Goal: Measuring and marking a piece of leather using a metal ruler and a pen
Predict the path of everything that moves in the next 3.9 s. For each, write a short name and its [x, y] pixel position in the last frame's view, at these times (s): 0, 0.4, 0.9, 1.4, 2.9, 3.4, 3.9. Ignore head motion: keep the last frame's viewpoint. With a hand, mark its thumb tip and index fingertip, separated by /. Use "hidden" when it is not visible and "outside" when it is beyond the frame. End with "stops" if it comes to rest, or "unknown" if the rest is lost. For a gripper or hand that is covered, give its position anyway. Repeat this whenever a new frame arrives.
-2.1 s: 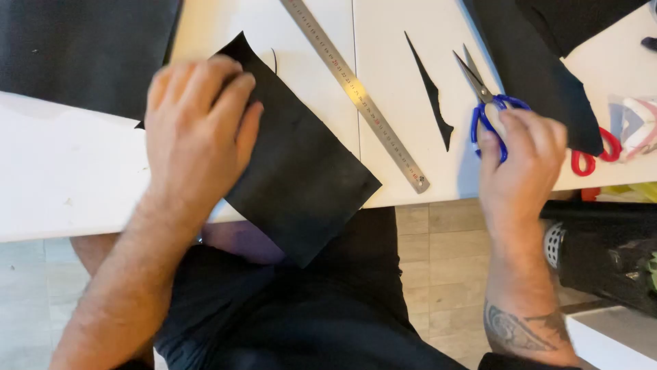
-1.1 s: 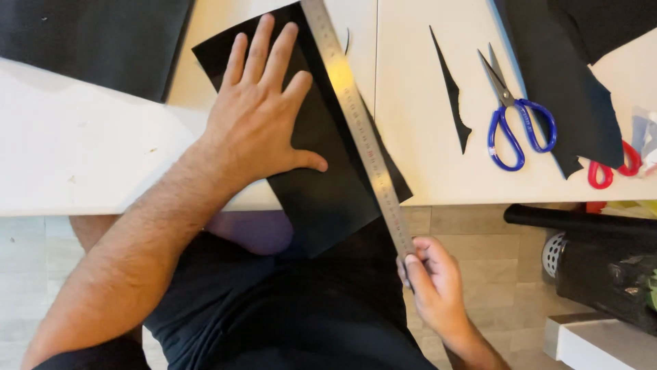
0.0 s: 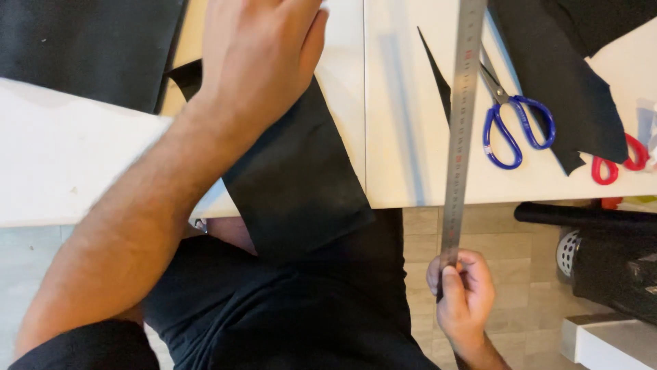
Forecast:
black rectangular leather piece: [287, 154] [277, 140] [270, 135] [274, 136] hidden [279, 114] [279, 114]
metal ruler: [461, 128] [340, 153] [327, 130] [332, 123] [337, 108] stops
right hand: [448, 264]/[445, 266] [381, 269]/[381, 266] [364, 253]/[362, 252] [364, 247]/[365, 264] [360, 233]/[350, 242] stops

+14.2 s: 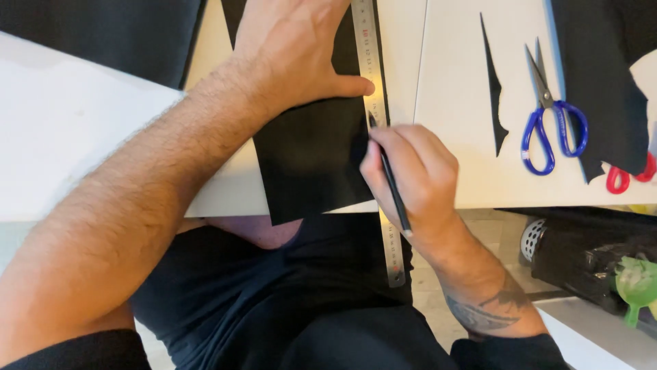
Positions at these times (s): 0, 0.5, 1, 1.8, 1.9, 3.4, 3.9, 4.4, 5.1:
black pen: [390, 177] [434, 27] [402, 33] [389, 17] [395, 21] outside outside outside outside
right hand: [378, 140]/[377, 134] [407, 36]/[401, 53] [372, 58]/[372, 62] [355, 33]/[365, 36] [357, 31]/[366, 38] outside outside unknown

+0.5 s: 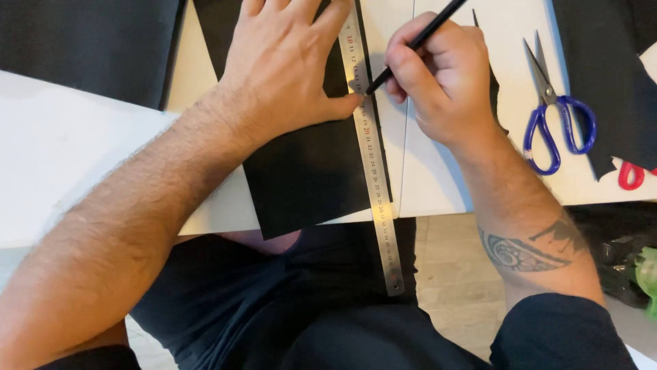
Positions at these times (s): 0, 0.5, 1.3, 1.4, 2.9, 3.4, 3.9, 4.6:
black pen: [416, 43] [384, 48] [370, 31] [376, 38] outside outside outside outside
left hand: [361, 101]/[345, 6] [363, 128]/[342, 13] [364, 127]/[342, 24] [362, 128]/[344, 12] [360, 129]/[343, 50] [357, 124]/[343, 34] [339, 92]/[336, 120] [360, 116]/[353, 74]
right hand: [395, 46]/[391, 63] [361, 69]/[363, 72] [342, 44]/[353, 46] [344, 43]/[354, 49] outside outside unknown

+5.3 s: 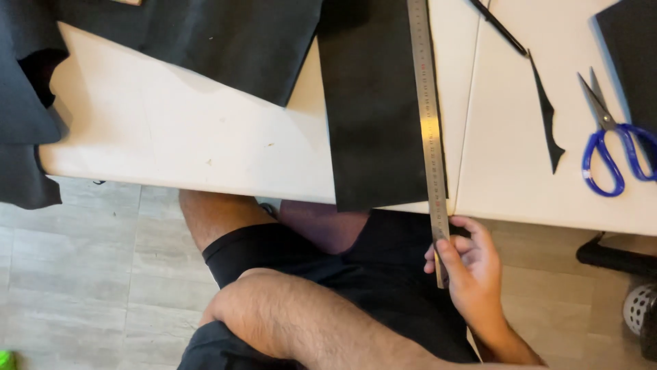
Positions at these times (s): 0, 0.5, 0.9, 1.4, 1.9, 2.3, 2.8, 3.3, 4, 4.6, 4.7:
black rectangular leather piece: [378, 90] [384, 112] [368, 122] [368, 143] [357, 139] [343, 119] [341, 66] [343, 70] [349, 67] stops
metal ruler: [429, 125] [523, 131] [560, 125] [515, 135] [429, 201] [423, 201] [410, 171] stops
right hand: [443, 243]/[451, 227] [495, 251]/[489, 246] [514, 254]/[510, 245] [482, 273]/[477, 272] [455, 303]/[444, 296] [448, 302]/[435, 277] [418, 270]/[401, 249] [422, 274]/[403, 261] stops

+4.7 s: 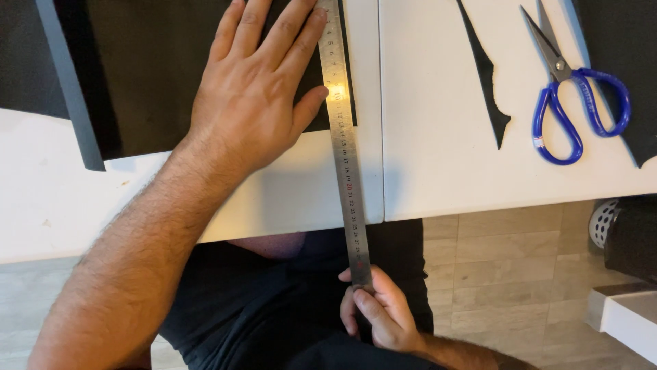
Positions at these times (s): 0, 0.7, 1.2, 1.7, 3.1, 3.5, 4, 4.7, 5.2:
metal ruler: [346, 164] [346, 164] [346, 162] [346, 164] [343, 165] [343, 164] [344, 165] [345, 179] [345, 179]
right hand: [360, 294]/[340, 278] [360, 294]/[342, 278] [359, 295]/[339, 278] [357, 296]/[339, 279] [356, 296]/[337, 281] [355, 296]/[338, 283] [358, 298]/[340, 272] outside outside

